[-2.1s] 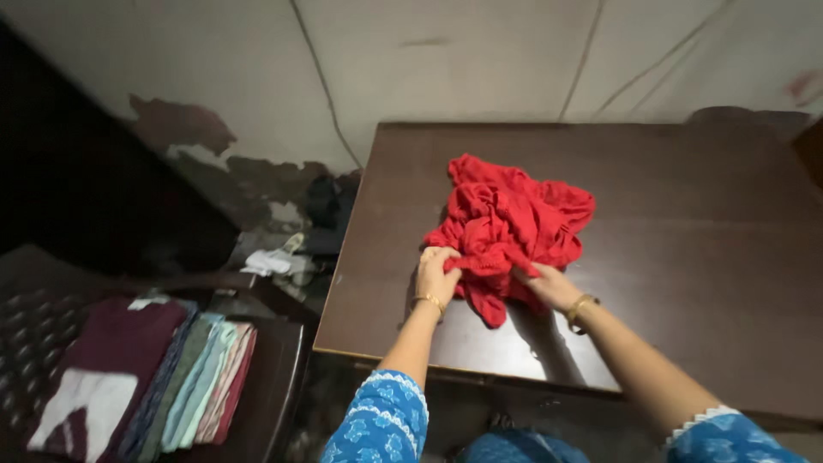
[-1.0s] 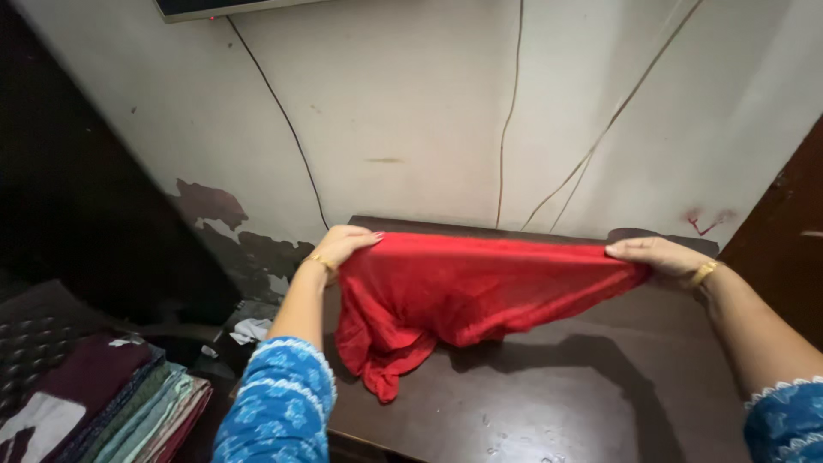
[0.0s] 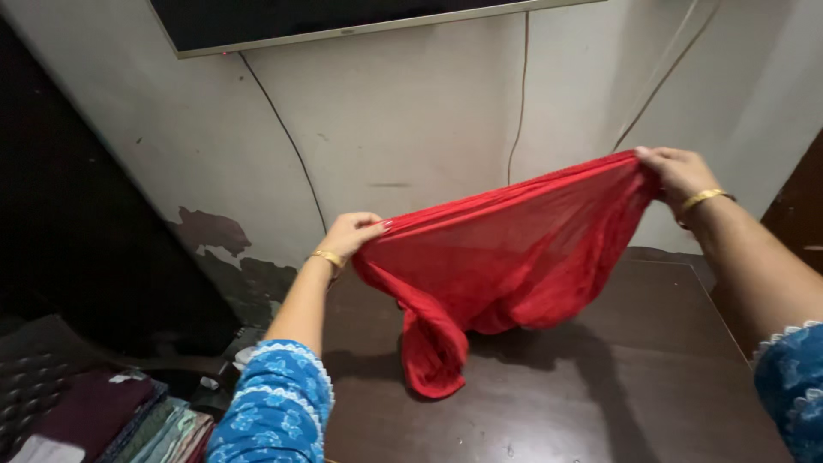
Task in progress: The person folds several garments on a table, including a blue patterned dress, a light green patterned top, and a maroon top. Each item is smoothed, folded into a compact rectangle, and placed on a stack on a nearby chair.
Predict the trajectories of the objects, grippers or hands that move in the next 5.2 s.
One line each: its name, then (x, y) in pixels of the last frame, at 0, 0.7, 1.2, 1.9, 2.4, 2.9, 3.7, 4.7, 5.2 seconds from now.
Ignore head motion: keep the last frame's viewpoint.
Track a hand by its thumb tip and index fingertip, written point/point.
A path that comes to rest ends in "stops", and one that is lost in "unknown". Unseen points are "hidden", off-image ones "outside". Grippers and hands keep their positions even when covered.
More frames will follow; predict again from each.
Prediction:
red sheer scarf: (502, 264) (476, 281) (488, 257) (557, 265) (513, 282) (524, 233) (495, 257) (563, 240) (485, 242)
left hand: (384, 227)/(385, 232) (463, 209)/(471, 194) (401, 168)/(409, 161) (328, 207)/(329, 208) (489, 144)/(485, 128) (329, 171)/(330, 165) (445, 159)/(449, 144) (459, 145)/(451, 96) (355, 108)/(358, 101)
right hand: (641, 152)/(633, 162) (515, 185)/(508, 188) (605, 143)/(589, 141) (762, 123)/(742, 112) (542, 129)/(526, 136) (773, 72)/(757, 61) (565, 127)/(543, 128) (513, 78)/(496, 73) (549, 109)/(560, 100)

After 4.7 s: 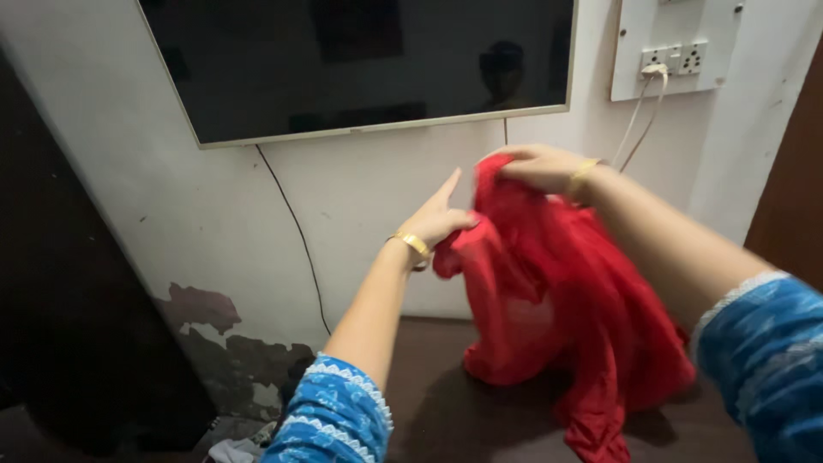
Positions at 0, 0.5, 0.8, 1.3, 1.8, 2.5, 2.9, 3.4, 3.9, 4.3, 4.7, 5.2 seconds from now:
red sheer scarf: (566, 302) (494, 308) (507, 344) (481, 338) (472, 340) (485, 368) (488, 386) (491, 379) (489, 382) (499, 367) (499, 327) (506, 361)
left hand: (467, 223)/(456, 183) (370, 193)/(372, 187) (467, 231)/(465, 203) (419, 243)/(409, 217) (396, 238)/(401, 233) (456, 260)/(454, 253) (489, 291)/(482, 276) (498, 295)/(493, 295) (511, 285)/(507, 292) (503, 276)/(499, 286) (408, 247)/(401, 258) (464, 244)/(464, 248)
right hand: (507, 168)/(492, 164) (539, 192)/(546, 185) (506, 214)/(508, 215) (527, 220)/(526, 227) (537, 229)/(540, 241) (540, 257)/(540, 267) (527, 269)/(513, 266) (522, 271)/(528, 266) (530, 266)/(523, 277) (564, 227)/(556, 232) (700, 179)/(696, 180) (589, 203)/(583, 213)

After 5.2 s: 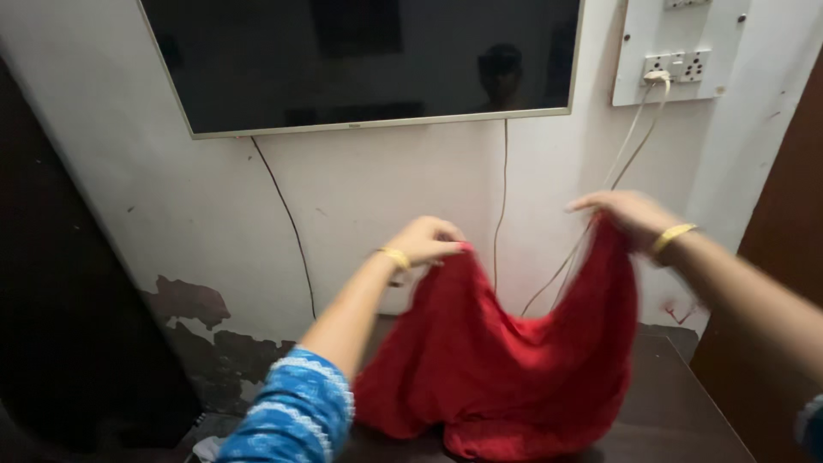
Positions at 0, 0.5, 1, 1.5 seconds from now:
red sheer scarf: (502, 367) (499, 352) (498, 355) (511, 331)
left hand: (463, 247)/(462, 250) (494, 239)/(490, 241) (496, 227)/(498, 229) (496, 241)/(494, 235)
right hand: (591, 208)/(584, 218) (514, 235)/(506, 242) (503, 236)/(499, 243) (530, 182)/(528, 178)

